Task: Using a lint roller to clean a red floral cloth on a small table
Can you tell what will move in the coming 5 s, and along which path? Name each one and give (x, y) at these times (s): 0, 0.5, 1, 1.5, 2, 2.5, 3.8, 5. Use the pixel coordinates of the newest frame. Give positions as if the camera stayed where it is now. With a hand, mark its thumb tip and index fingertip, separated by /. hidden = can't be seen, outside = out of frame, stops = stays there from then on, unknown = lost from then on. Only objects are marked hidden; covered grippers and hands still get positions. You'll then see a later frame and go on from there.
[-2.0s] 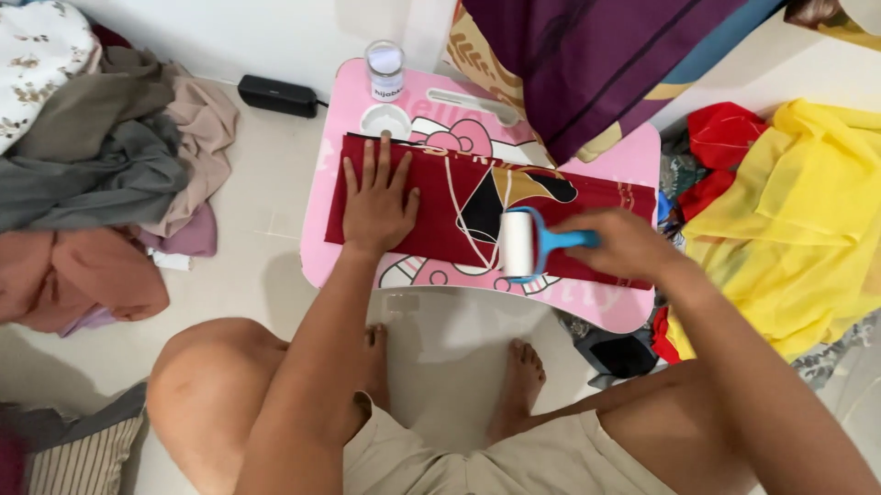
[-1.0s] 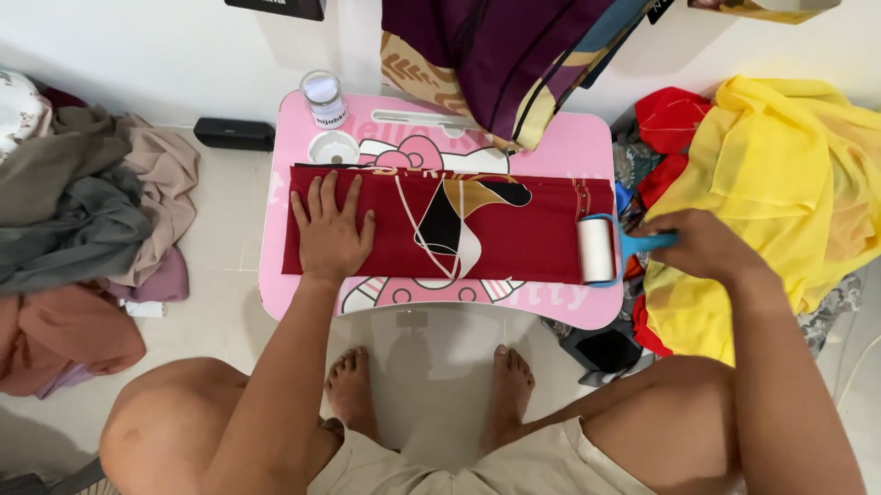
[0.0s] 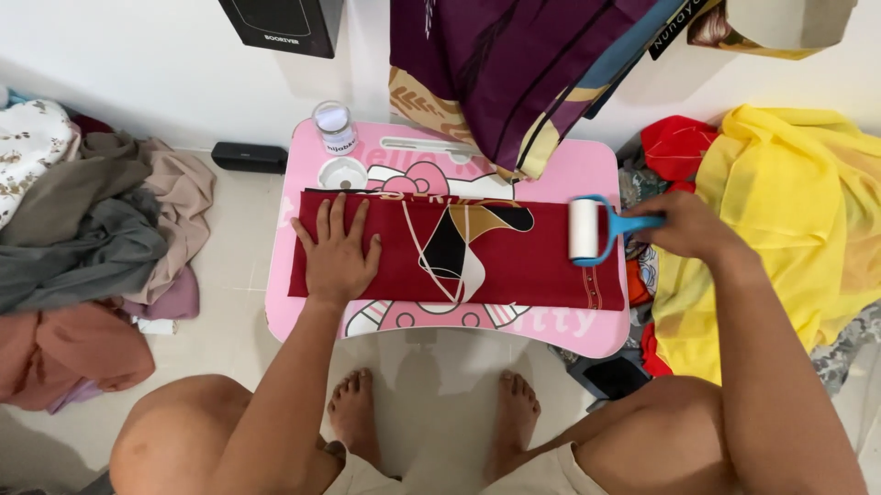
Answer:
blue lint roller: (606, 227) (499, 233) (617, 237) (445, 228) (597, 223) (519, 256) (466, 228) (385, 259)
left hand: (376, 237)/(362, 202) (374, 239)/(360, 203) (374, 238)/(360, 202) (369, 237)/(360, 205) (371, 238)/(361, 205) (371, 237)/(361, 203) (533, 268)/(522, 245) (496, 240)/(497, 215)
right hand: (646, 239)/(627, 217) (538, 243)/(517, 220) (659, 250)/(643, 228) (477, 236)/(462, 216) (627, 233)/(620, 213) (554, 266)/(541, 246) (500, 241)/(484, 220) (410, 262)/(394, 245)

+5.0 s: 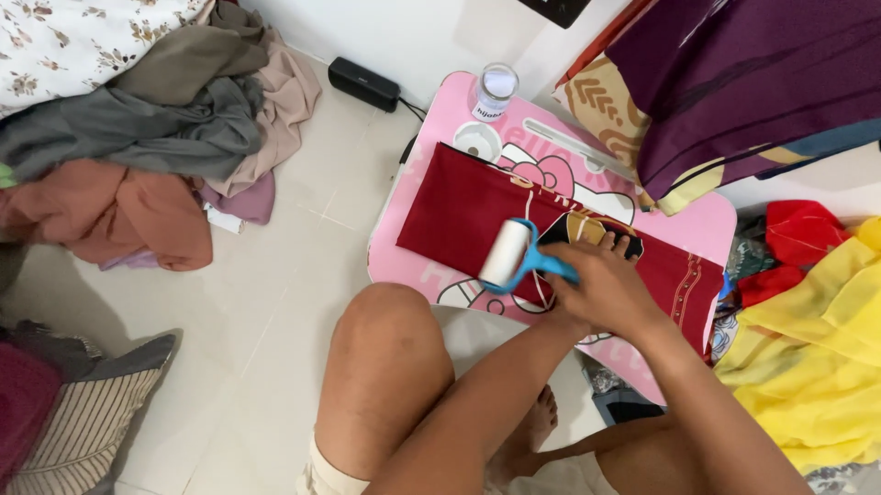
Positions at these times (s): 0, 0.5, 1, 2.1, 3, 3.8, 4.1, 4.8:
blue lint roller: (524, 258) (436, 207) (485, 247) (498, 208) (555, 250) (672, 300) (594, 260) (688, 287)
left hand: (595, 267)/(607, 243) (624, 299)/(629, 254) (629, 302)/(634, 257) (448, 188)/(453, 164) stops
right hand: (552, 272)/(537, 249) (464, 227)/(451, 206) (513, 269)/(498, 247) (536, 228)/(526, 204) (602, 276)/(591, 254) (728, 330)/(714, 303) (648, 282)/(637, 261) (742, 321)/(737, 295)

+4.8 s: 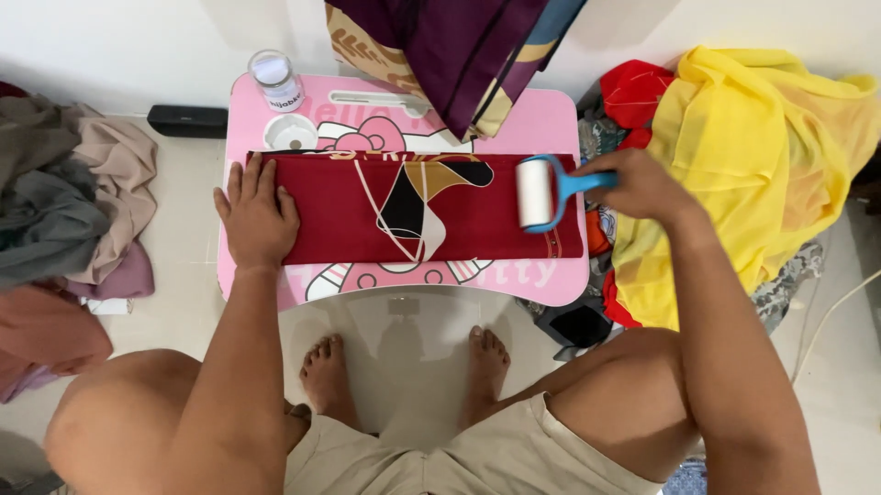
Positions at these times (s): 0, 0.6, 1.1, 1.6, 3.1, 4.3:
blue lint roller: (556, 188) (583, 224) (683, 81) outside (731, 28) (731, 28)
red floral cloth: (410, 208) (410, 208) (410, 208) (410, 208) (427, 216) (435, 168)
left hand: (282, 194)/(274, 165) (279, 193)/(272, 164) (289, 202)/(283, 173) (298, 204)/(287, 174) (287, 171)/(289, 159) (249, 198)/(257, 191)
right hand: (587, 202)/(577, 180) (617, 236)/(604, 216) (696, 139)/(723, 101) (732, 30)/outside (558, 184)/(557, 170) (610, 208)/(604, 198)

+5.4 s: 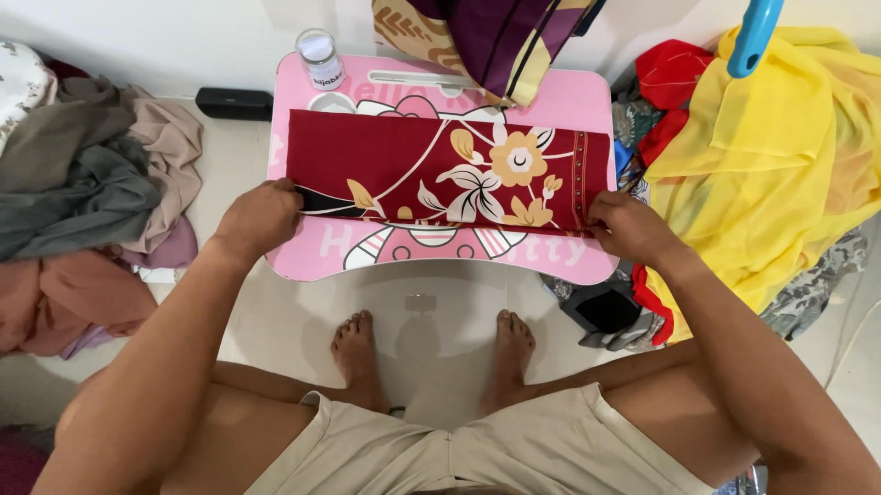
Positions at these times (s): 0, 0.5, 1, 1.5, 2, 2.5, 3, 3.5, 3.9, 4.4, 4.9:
blue lint roller: (763, 11) (763, 11) (763, 11) (763, 11) (763, 11) (763, 11) outside outside (489, 146) (606, 172) (489, 180)
red floral cloth: (449, 172) (443, 171) (447, 172) (431, 182) stops
left hand: (292, 217)/(295, 208) (289, 215)/(294, 212) (292, 214)/(293, 207) (431, 177)/(438, 147) (440, 194)/(438, 161) (445, 208)/(444, 174) (440, 218)/(433, 183) (438, 208)/(440, 176) (419, 222)/(421, 178) (408, 223)/(419, 179) (405, 221)/(412, 177)
right hand: (595, 234)/(595, 227) (601, 232)/(600, 227) (596, 242)/(595, 233) (457, 170)/(460, 137) (466, 197)/(485, 159) (663, 167)/(667, 164) (746, 24)/(770, 16) (789, 29)/(819, 3) (526, 158)/(521, 142) (641, 184)/(637, 169) (528, 187)/(503, 166)

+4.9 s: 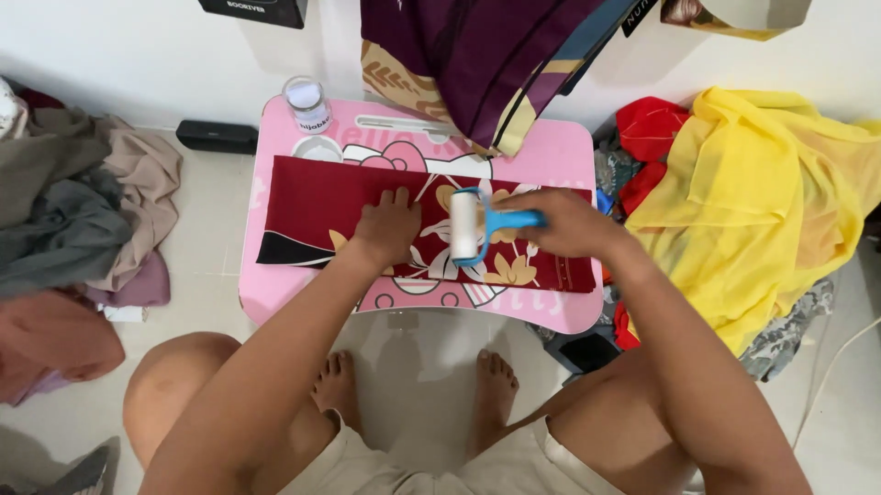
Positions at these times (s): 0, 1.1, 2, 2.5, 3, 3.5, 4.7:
blue lint roller: (486, 223) (477, 252) (485, 238) (615, 250) (491, 191) (600, 208) (332, 179)
left hand: (400, 255)/(407, 212) (402, 260)/(402, 210) (398, 257)/(402, 213) (397, 257)/(401, 215) (400, 264)/(403, 211) (401, 264)/(406, 211) (495, 231)/(489, 219)
right hand: (524, 231)/(499, 210) (512, 266)/(487, 245) (531, 253)/(501, 229) (664, 265)/(639, 239) (531, 205)/(512, 185) (639, 223)/(628, 201) (353, 190)/(336, 170)

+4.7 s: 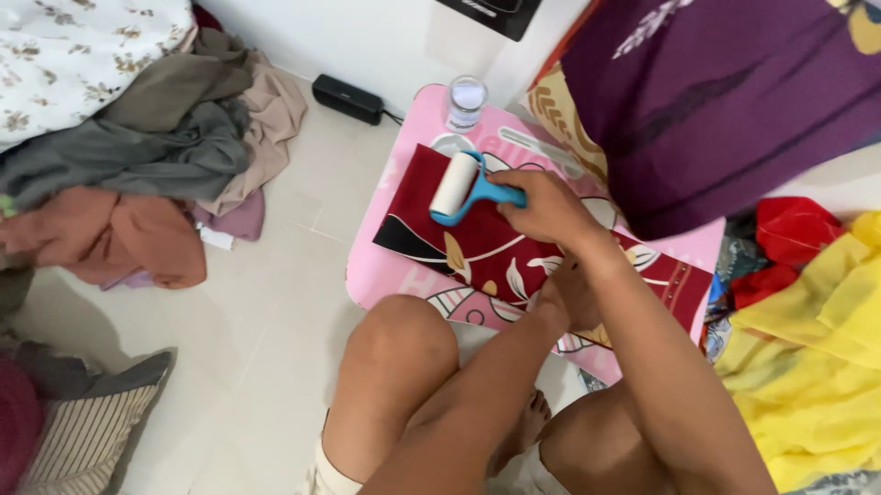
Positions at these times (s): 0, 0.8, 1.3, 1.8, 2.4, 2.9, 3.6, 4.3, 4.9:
blue lint roller: (472, 188) (545, 252) (416, 204) (498, 263) (446, 206) (541, 249) (632, 316) (701, 299) (526, 293)
left hand: (613, 294)/(607, 278) (618, 306)/(607, 290) (620, 303)/(624, 258) (548, 262)/(574, 235) (621, 287)/(625, 244) (460, 214)/(459, 181) (455, 221)/(451, 186) stops
right hand: (503, 213)/(490, 186) (583, 272)/(561, 248) (450, 226)/(433, 200) (526, 283)/(511, 263) (487, 236)/(467, 203) (576, 278)/(561, 246) (671, 343)/(653, 318) (742, 328)/(726, 295) (563, 319)/(546, 291)

